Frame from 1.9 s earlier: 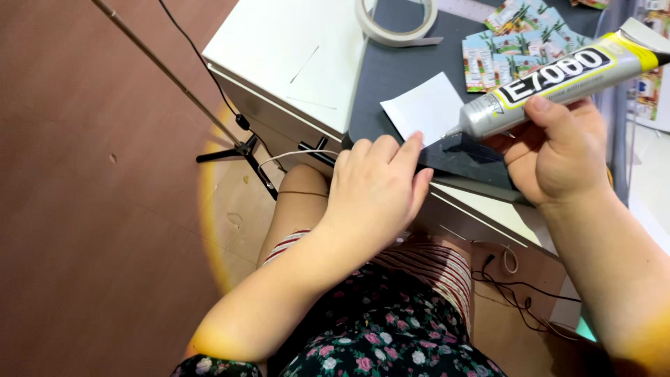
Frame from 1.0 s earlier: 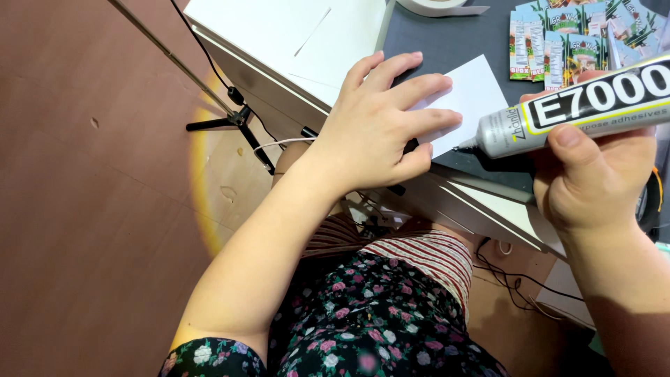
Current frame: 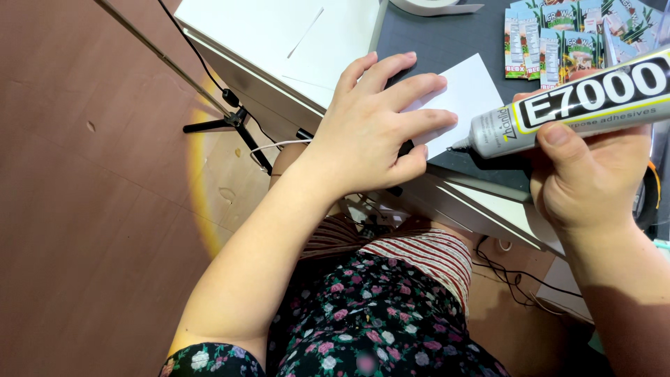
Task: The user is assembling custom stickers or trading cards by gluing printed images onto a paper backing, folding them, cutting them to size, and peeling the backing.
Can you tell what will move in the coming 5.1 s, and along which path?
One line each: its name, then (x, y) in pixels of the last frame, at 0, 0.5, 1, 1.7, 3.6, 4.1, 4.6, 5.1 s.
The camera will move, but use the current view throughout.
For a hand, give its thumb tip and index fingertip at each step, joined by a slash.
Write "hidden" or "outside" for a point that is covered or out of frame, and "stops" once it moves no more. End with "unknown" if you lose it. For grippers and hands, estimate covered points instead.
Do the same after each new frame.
silver E7000 glue tube: (588, 103) (593, 99) (601, 98) (609, 102) hidden hidden (507, 126) (516, 123)
small printed paper with white back: (456, 104) (457, 103) (457, 103) (457, 103) (468, 127) (451, 122) (443, 124) (445, 122)
left hand: (423, 142)/(449, 123) (421, 143)/(449, 123) (422, 143)/(447, 123) (421, 142)/(449, 124) (443, 142)/(465, 121) (430, 135)/(454, 113) (418, 136)/(447, 112) (421, 138)/(447, 111)
right hand: (545, 123)/(581, 82) (549, 113)/(580, 82) (554, 108)/(605, 59) (579, 104)/(607, 74) unknown

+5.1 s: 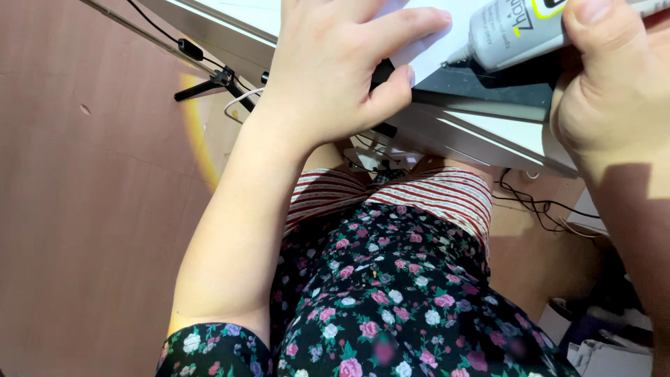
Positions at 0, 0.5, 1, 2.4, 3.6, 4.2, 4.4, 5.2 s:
silver E7000 glue tube: (539, 25) (564, 15) (584, 1) outside outside outside outside outside
small printed paper with white back: (434, 40) (449, 28) (452, 14) (450, 10) (452, 9) (452, 5) stops
left hand: (404, 68)/(437, 22) (401, 73)/(440, 30) (400, 72)/(438, 32) (399, 72)/(437, 29) (401, 71)/(437, 29) (399, 74)/(436, 32) (400, 73)/(437, 36) (405, 76)/(440, 23)

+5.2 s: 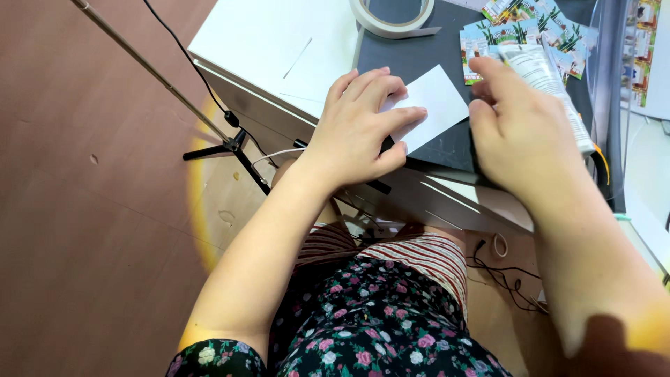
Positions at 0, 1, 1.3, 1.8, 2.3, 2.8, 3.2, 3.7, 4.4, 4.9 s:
silver E7000 glue tube: (546, 92) (546, 92) (546, 92) (546, 92) (546, 92) (546, 92) (546, 92) (545, 86) (526, 37) (517, 45)
small printed paper with white back: (426, 108) (413, 115) (412, 115) (411, 116) (411, 116) (413, 116) (421, 114) (422, 112) (416, 113) (417, 114)
left hand: (399, 145)/(420, 117) (401, 143)/(419, 100) (402, 145)/(418, 99) (403, 145)/(417, 95) (403, 145)/(420, 95) (400, 146)/(421, 94) (401, 140)/(418, 103) (408, 130)/(420, 105) (407, 132)/(417, 107) (408, 130)/(416, 112)
right hand: (487, 101)/(477, 63) (455, 129)/(445, 110) (450, 129)/(440, 115) (441, 128)/(439, 113) (441, 128)/(440, 113) (449, 120)/(444, 110) (545, 112)/(540, 103) (547, 113)/(575, 71) (515, 57)/(524, 29) (493, 65)/(530, 31)

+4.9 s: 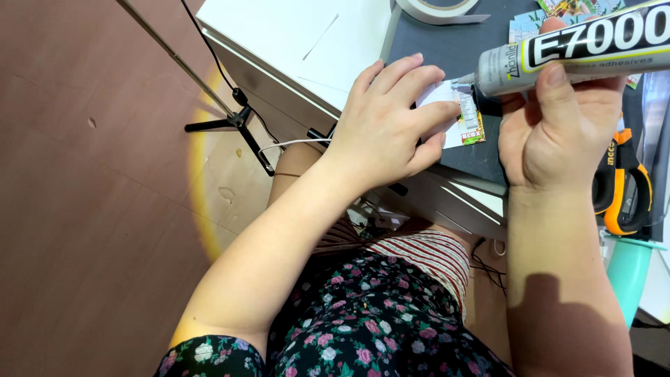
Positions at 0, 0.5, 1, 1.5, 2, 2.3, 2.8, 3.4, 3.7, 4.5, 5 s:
silver E7000 glue tube: (586, 47) (575, 50) (573, 54) (570, 54) (573, 64) (578, 73) (577, 77) (575, 82) (576, 96) (580, 126) (583, 134)
left hand: (439, 131)/(451, 112) (439, 132)/(450, 112) (439, 131)/(450, 111) (439, 130)/(450, 112) (439, 131)/(450, 109) (437, 133)/(446, 103) (439, 136)/(443, 96) stops
right hand: (547, 66)/(601, 31) (536, 67)/(590, 38) (532, 65)/(587, 40) (534, 64)/(581, 38) (534, 73)/(586, 49) (538, 80)/(586, 58) (536, 83)/(588, 60) (536, 88)/(589, 69) (537, 98)/(585, 76) (543, 125)/(594, 107) (548, 133)/(602, 106)

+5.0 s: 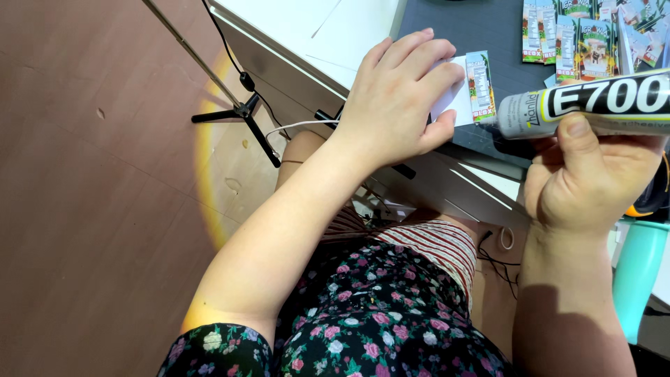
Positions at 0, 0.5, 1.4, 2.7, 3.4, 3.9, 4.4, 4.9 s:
silver E7000 glue tube: (604, 106) (596, 90) (568, 91) (571, 91) (577, 102) (646, 84) outside outside
left hand: (448, 117)/(454, 77) (448, 117)/(456, 76) (426, 97)/(461, 89) (429, 96)/(460, 88) (427, 97)/(459, 89) stops
right hand: (565, 109)/(624, 77) (558, 92)/(608, 66) (528, 107)/(575, 75) (531, 103)/(590, 75) (536, 114)/(604, 91) unknown

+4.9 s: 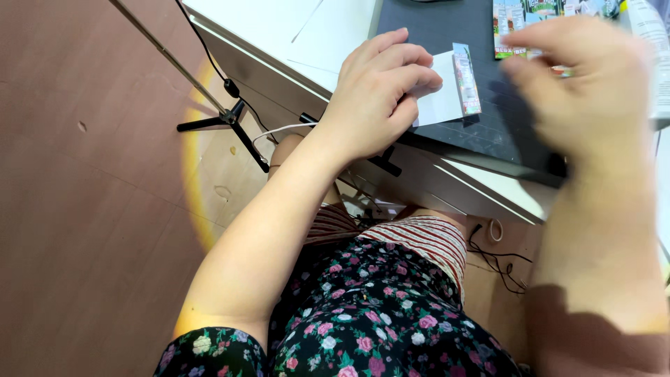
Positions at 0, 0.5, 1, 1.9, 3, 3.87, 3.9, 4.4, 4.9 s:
left hand: (405, 93)/(434, 87) (408, 95)/(435, 82) (404, 95)/(433, 71) (416, 95)/(431, 66) (445, 94)/(449, 72) (447, 109)/(447, 75) stops
right hand: (519, 56)/(517, 36) (462, 96)/(457, 81) (458, 105)/(456, 83) (467, 93)/(455, 84) (477, 99)/(468, 65) (469, 98)/(471, 61) (468, 98)/(471, 61) (456, 101)/(471, 60) (455, 103)/(470, 60)

